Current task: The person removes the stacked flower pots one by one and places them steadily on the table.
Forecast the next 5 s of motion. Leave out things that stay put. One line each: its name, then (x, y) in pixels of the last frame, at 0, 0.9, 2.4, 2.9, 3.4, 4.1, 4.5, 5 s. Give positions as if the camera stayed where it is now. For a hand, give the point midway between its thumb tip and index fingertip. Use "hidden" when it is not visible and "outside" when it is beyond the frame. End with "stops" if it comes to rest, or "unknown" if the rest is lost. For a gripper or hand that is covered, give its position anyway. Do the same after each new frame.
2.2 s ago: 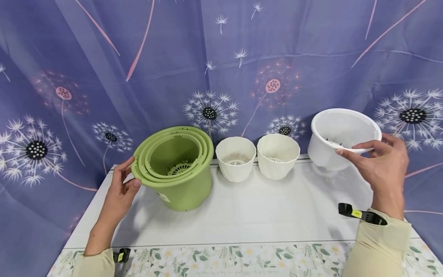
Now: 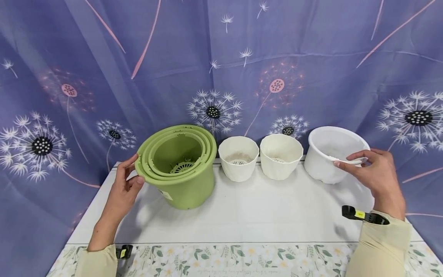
right hand: (346, 163) (350, 148) (303, 140) (287, 139) (271, 140) (240, 144) (221, 150) (207, 155)

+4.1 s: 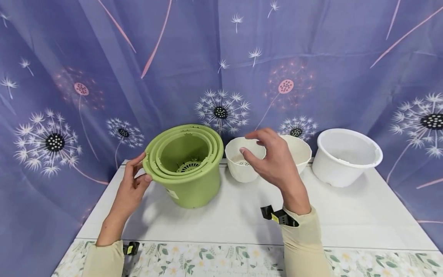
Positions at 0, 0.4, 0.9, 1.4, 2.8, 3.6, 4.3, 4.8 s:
right hand: (247, 144) (228, 150) (214, 155) (204, 158) (203, 166) (204, 165) (205, 168) (202, 169)

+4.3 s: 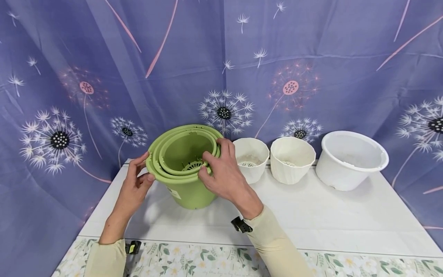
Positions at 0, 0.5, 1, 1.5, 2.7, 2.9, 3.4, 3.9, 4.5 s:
small green flower pot: (188, 154) (188, 153) (188, 152) (188, 151) (187, 148) (187, 148) (186, 145) (186, 142) (187, 138)
right hand: (208, 168) (205, 170) (202, 169) (201, 169) (199, 169) (199, 169) (199, 167) (200, 167) (201, 164)

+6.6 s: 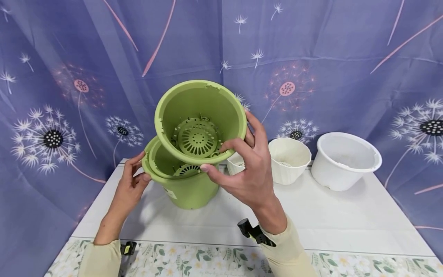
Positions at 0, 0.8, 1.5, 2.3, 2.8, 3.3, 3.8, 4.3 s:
small green flower pot: (200, 125) (209, 128) (206, 136) (219, 141) (222, 146) (231, 154) (242, 159) (247, 164)
right hand: (216, 159) (225, 167) (225, 175) (238, 179) (241, 184) (251, 193) (261, 198) (267, 204)

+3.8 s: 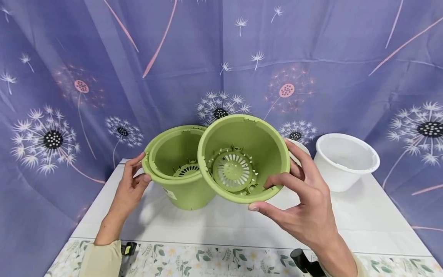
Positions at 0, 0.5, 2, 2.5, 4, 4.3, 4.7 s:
small green flower pot: (242, 160) (247, 166) (254, 186) (254, 191) (248, 199) (247, 201) (245, 203)
right hand: (261, 199) (268, 205) (285, 208) (284, 208) (276, 214) stops

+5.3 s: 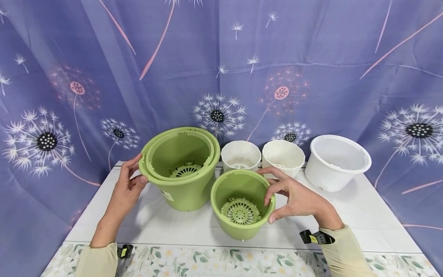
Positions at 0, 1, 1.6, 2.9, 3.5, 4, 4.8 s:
right hand: (270, 214) (265, 202) (262, 192) (245, 185) (232, 176) (219, 169) (208, 163)

